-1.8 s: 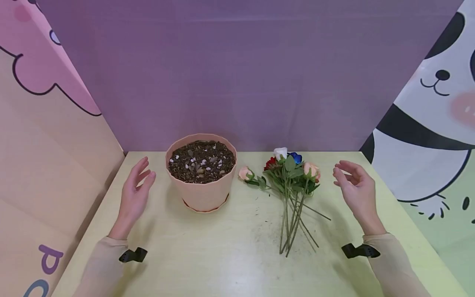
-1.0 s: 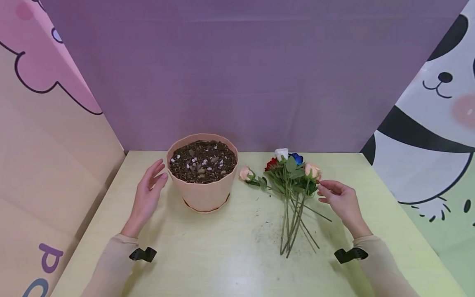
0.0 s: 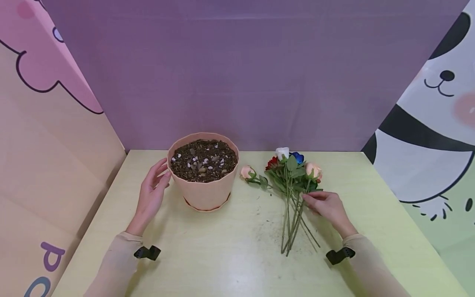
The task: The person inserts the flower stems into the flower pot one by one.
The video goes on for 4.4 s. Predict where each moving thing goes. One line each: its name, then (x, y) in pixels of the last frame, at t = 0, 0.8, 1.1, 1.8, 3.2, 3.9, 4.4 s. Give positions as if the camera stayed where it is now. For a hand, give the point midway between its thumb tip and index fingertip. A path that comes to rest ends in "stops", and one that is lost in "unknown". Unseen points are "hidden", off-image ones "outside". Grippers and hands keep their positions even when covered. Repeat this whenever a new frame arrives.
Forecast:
large peach rose: (314, 172) (328, 162) (333, 154) (321, 138) (335, 89) (314, 70) (272, 64)
right hand: (310, 194) (321, 185) (323, 182) (324, 172) (308, 131) (285, 112) (254, 109)

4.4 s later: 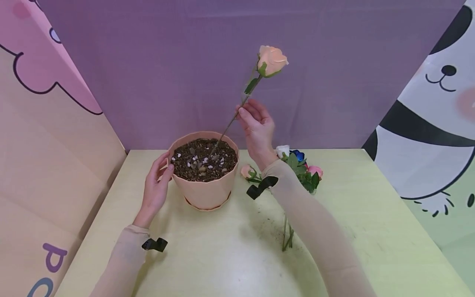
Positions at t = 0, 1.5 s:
large peach rose: (271, 62) (188, 74)
right hand: (253, 107) (205, 129)

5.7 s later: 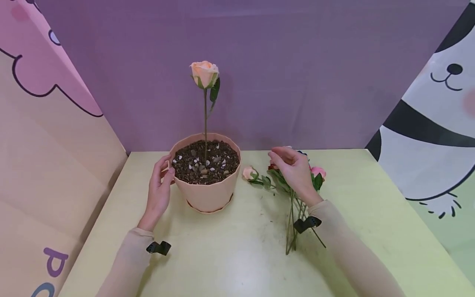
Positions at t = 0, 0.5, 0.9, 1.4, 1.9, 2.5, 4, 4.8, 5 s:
blue rose: (300, 156) (300, 156) (300, 156) (300, 156) (300, 157) (302, 154) (319, 114) (316, 89) (318, 83)
right hand: (278, 153) (299, 163) (305, 175) (300, 185) (299, 184) (302, 181) (304, 150) (299, 128) (299, 123)

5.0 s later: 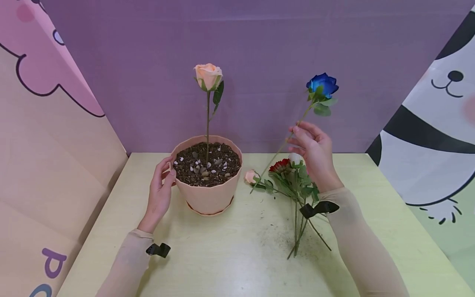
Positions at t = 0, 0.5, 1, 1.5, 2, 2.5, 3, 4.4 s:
blue rose: (321, 87) (329, 82) (316, 70) (288, 58) (249, 55) (229, 62) (220, 65) (225, 66)
right hand: (301, 127) (297, 117) (283, 111) (263, 105) (240, 114) (231, 128) (227, 135) (234, 131)

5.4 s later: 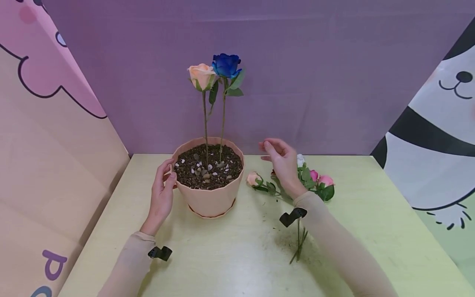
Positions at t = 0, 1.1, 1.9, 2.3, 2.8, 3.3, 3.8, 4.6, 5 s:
white rose: (300, 160) (300, 160) (300, 160) (298, 162) (297, 158) (298, 144) (309, 135) (326, 113) (335, 99)
right hand: (271, 142) (313, 170) (308, 200) (303, 199) (305, 194) (306, 183) (305, 174) (298, 156) (297, 145)

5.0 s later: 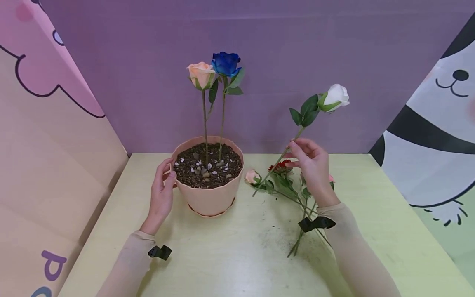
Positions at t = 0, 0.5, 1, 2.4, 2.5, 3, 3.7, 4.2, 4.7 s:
white rose: (335, 97) (341, 80) (322, 78) (216, 64) (214, 65) (213, 68) (210, 70) (216, 70) (217, 69)
right hand: (297, 144) (297, 129) (272, 127) (229, 130) (227, 132) (225, 137) (223, 141) (227, 135) (233, 133)

